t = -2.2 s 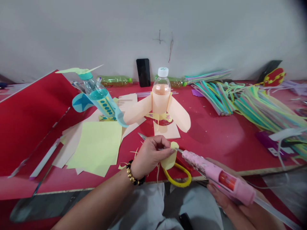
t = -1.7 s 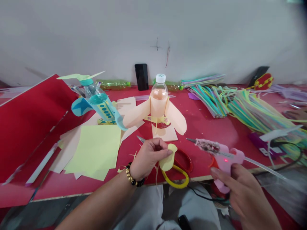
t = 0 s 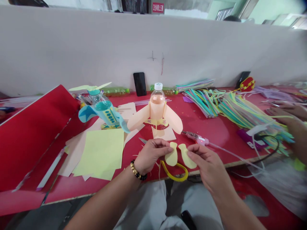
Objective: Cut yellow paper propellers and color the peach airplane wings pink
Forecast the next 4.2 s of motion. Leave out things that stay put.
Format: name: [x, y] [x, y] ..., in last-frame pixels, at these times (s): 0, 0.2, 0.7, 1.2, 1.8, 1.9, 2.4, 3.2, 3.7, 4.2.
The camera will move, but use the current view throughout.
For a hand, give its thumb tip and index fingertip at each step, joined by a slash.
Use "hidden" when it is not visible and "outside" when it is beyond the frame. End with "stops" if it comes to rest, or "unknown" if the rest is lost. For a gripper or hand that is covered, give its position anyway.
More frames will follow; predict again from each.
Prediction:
scissors with yellow and red handles: [171, 167] [171, 167] [171, 167] [171, 167] [171, 167] [171, 167] [171, 167] [171, 167] [169, 172] [180, 166]
yellow paper propeller: [172, 155] [170, 159] [173, 164] [175, 165] [175, 163] [175, 162] [176, 159] [173, 149] [164, 151] [156, 149]
yellow paper blade: [188, 157] [193, 155] [193, 161] [190, 163] [187, 161] [186, 159] [185, 156] hidden hidden hidden
left hand: [175, 149]/[171, 149] [175, 152]/[174, 153] [178, 163]/[172, 162] [176, 165]/[169, 162] [174, 162]/[167, 160] [174, 162]/[167, 160] [179, 162]/[174, 159] [172, 157]/[171, 144] [168, 147]/[168, 146] [157, 146]/[155, 152]
right hand: [186, 151]/[188, 151] [191, 150]/[192, 152] [185, 158]/[184, 159] [183, 162]/[178, 162] [181, 161]/[177, 161] [179, 161]/[175, 159] [181, 159]/[175, 153] [177, 151]/[179, 143] [182, 164]/[177, 156] [185, 172]/[183, 166]

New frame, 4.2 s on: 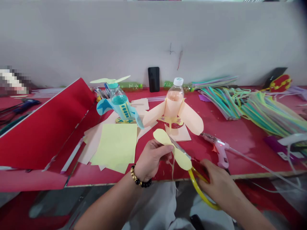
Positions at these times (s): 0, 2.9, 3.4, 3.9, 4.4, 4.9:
scissors with yellow and red handles: [194, 169] hidden [221, 182] [217, 183] [217, 181] [235, 175]
yellow paper propeller: [173, 149] [178, 157] [181, 154] [179, 149] [180, 149] [190, 157]
left hand: [175, 145]/[172, 152] [181, 154]/[179, 156] [185, 150]/[178, 158] [188, 148]/[184, 152] [186, 148]/[182, 154] [189, 151]/[184, 158]

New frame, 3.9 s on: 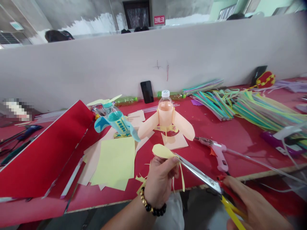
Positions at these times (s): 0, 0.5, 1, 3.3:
scissors with yellow and red handles: [218, 188] [217, 187] [225, 177] [221, 200]
yellow paper propeller: [173, 158] [173, 157] [184, 164] [183, 158]
left hand: [180, 156]/[178, 160] [179, 155]/[176, 162] [183, 159]/[179, 166] [187, 157]/[186, 156]
right hand: [224, 220]/[220, 183] [231, 215]/[220, 188] [212, 197]/[214, 177] [221, 221]/[227, 222]

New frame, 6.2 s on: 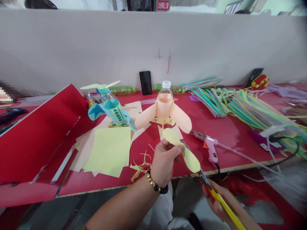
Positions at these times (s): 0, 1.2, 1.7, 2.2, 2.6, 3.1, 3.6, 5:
scissors with yellow and red handles: [206, 181] [210, 178] [189, 161] [175, 155] stops
yellow paper propeller: [182, 148] [181, 148] [169, 152] [170, 172] [162, 184] [164, 167] [170, 145] [168, 144]
left hand: [185, 145]/[182, 143] [182, 145]/[177, 148] [171, 145]/[170, 152] [175, 164]/[170, 168] [169, 173]/[160, 178] [173, 165]/[169, 165] [174, 146]/[170, 145] [167, 143]/[165, 143]
right hand: [214, 201]/[205, 197] [212, 194]/[207, 195] [194, 170]/[197, 167] [178, 157]/[177, 148] [174, 167]/[166, 169] [177, 155]/[172, 155] [211, 144]/[215, 146] unknown

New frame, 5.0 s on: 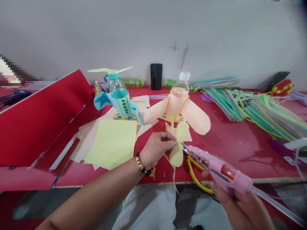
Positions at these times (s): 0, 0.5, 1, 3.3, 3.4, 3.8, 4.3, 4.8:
pink hot glue gun: hidden hidden [216, 168] hidden hidden [224, 151] stops
yellow paper propeller: [179, 144] [179, 143] [180, 143] [176, 137] [175, 134] [173, 99] [195, 59] [190, 64]
left hand: [179, 143]/[176, 142] [178, 142]/[176, 143] [178, 142]/[176, 142] [177, 135]/[170, 136] [175, 133]/[170, 135] [174, 99]/[168, 102] [181, 69]/[183, 70] [177, 65]/[187, 65]

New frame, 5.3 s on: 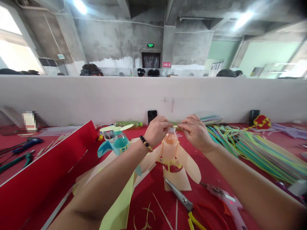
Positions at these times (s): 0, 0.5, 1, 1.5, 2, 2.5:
left hand: [167, 125]/[174, 127] [167, 125]/[174, 127] [168, 125]/[174, 128] [170, 130]/[170, 125] stops
right hand: [183, 125]/[176, 127] [183, 126]/[175, 129] [177, 125]/[174, 123] [172, 126]/[172, 129] stops

